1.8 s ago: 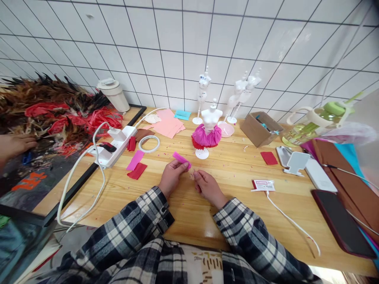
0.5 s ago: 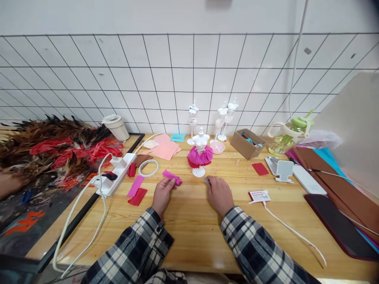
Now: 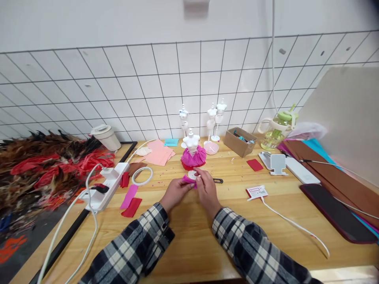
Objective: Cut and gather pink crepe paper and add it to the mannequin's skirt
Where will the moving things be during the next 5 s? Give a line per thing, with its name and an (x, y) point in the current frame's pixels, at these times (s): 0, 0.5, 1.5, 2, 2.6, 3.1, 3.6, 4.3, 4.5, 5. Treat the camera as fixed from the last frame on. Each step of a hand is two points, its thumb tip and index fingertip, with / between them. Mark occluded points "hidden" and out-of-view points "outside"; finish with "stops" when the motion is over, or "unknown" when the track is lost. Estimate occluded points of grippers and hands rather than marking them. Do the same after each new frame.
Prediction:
pink crepe paper piece: (188, 181) (190, 186) (189, 190) (189, 189) (190, 187) (187, 197) (185, 196) (179, 193) (177, 193) (180, 196)
small black thread snips: (217, 181) (217, 181) (217, 181) (217, 181) (217, 181) (217, 181) (217, 181) (210, 183) (207, 183) (194, 192)
left hand: (195, 186)/(196, 185) (194, 187)/(196, 190) (187, 189)/(190, 189) (187, 188)/(189, 188) (186, 188)/(187, 186) (182, 187)/(181, 177) (187, 196)/(186, 190) (177, 184)/(175, 189) (180, 188)/(174, 187) (184, 193)/(176, 188)
right hand: (201, 179)/(195, 171) (194, 186)/(192, 185) (193, 190)/(192, 191) (196, 187)/(196, 189) (194, 188)/(197, 185) (191, 193)/(193, 191) (190, 195)/(191, 190) (213, 185)/(214, 184) (209, 184)/(210, 185) (195, 189)/(197, 198)

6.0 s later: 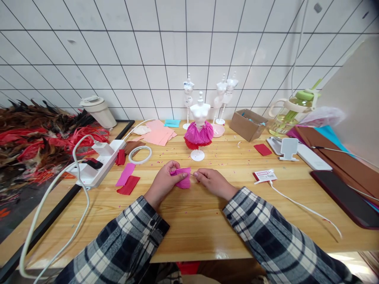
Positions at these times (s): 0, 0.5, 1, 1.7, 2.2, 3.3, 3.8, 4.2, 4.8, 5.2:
pink crepe paper piece: (182, 178) (182, 178) (182, 177) (183, 178) (181, 174) (180, 172) (179, 171) (178, 171) (184, 175) (186, 173)
small black thread snips: (193, 175) (193, 176) (193, 175) (194, 177) (196, 172) (211, 166) (218, 160) (194, 186) (233, 150) (233, 150)
left hand: (189, 174)/(179, 169) (189, 174)/(179, 169) (188, 174)/(181, 168) (189, 175)/(181, 170) (188, 171)/(180, 166) (184, 167)/(179, 161) (181, 165)/(178, 161) (181, 165)/(177, 160) (184, 168)/(182, 162) (186, 171)/(186, 160)
right hand: (194, 174)/(200, 183) (193, 174)/(201, 183) (193, 173)/(200, 183) (192, 175)/(200, 184) (194, 171)/(197, 180) (208, 170)/(211, 169) (216, 164)/(215, 162) (194, 186)/(196, 184) (215, 162)/(213, 157) (191, 186)/(189, 183)

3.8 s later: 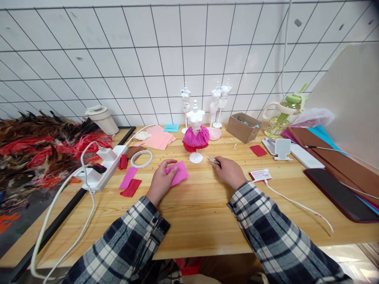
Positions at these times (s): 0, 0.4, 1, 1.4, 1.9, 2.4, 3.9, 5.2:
pink crepe paper piece: (178, 173) (177, 173) (183, 177) (185, 174) (186, 174) (189, 173) (190, 177) (191, 182)
small black thread snips: (214, 162) (192, 187) (227, 151) stops
left hand: (180, 167)/(177, 163) (180, 167)/(176, 162) (183, 170)/(181, 165) (185, 173)/(185, 162) (188, 183)/(188, 182) (188, 183)/(191, 185) (188, 182)/(189, 184) (188, 181)/(188, 183)
right hand: (213, 166)/(213, 164) (193, 187)/(195, 185) (212, 164)/(210, 159) (190, 187)/(188, 185) (192, 181)/(189, 180) (192, 184)/(191, 184) (193, 182)/(194, 184) (194, 180)/(194, 182)

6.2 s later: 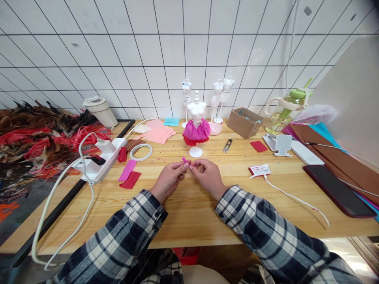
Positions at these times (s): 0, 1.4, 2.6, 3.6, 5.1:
pink crepe paper piece: (187, 163) (190, 169) (188, 169) (195, 177) (191, 172)
left hand: (189, 165)/(191, 163) (189, 170)/(190, 169) (186, 168)/(188, 169) (196, 179)/(197, 179) (190, 173)/(191, 175)
right hand: (191, 167)/(190, 168) (191, 168)/(192, 169) (224, 160)/(223, 160) (195, 173)/(194, 174) (191, 173)/(192, 174)

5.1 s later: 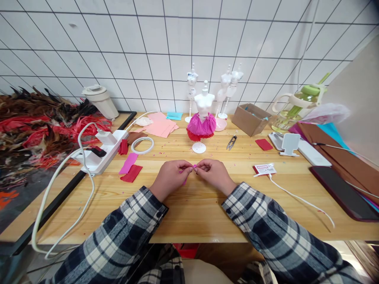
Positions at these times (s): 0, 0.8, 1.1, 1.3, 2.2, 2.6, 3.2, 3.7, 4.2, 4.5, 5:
pink crepe paper piece: (194, 168) (187, 174) (184, 173) (186, 175) (193, 173) (191, 173) (185, 172) stops
right hand: (194, 169)/(195, 170) (192, 170)/(194, 170) (192, 170)/(194, 170) (192, 171)/(193, 172) (196, 174)/(197, 175) (194, 172)/(196, 173) (206, 162)/(207, 159) (193, 169)/(196, 172) (194, 169)/(199, 168) (197, 169)/(196, 169) (198, 169)/(192, 167)

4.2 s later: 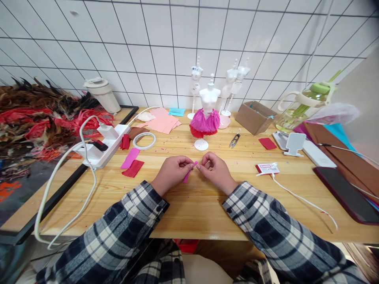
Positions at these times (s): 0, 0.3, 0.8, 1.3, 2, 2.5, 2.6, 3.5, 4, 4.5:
pink crepe paper piece: (189, 171) (188, 171) (188, 171) (187, 168) (189, 170) (190, 180) (190, 183) (189, 186) (188, 172) (187, 166)
left hand: (195, 165)/(194, 168) (195, 164)/(194, 168) (196, 165)/(195, 168) (194, 160)/(192, 163) (196, 163)/(194, 165) (198, 174)/(197, 177) (198, 178)/(197, 181) (197, 179)/(193, 183) (197, 163)/(192, 167) (194, 157)/(191, 160)
right hand: (197, 166)/(202, 165) (199, 166)/(199, 166) (200, 166)/(194, 164) (197, 165)/(200, 158) (195, 165)/(198, 166) (197, 175)/(197, 173) (196, 179)/(197, 177) (195, 176)/(196, 173) (196, 165)/(200, 168) (203, 155)/(195, 164)

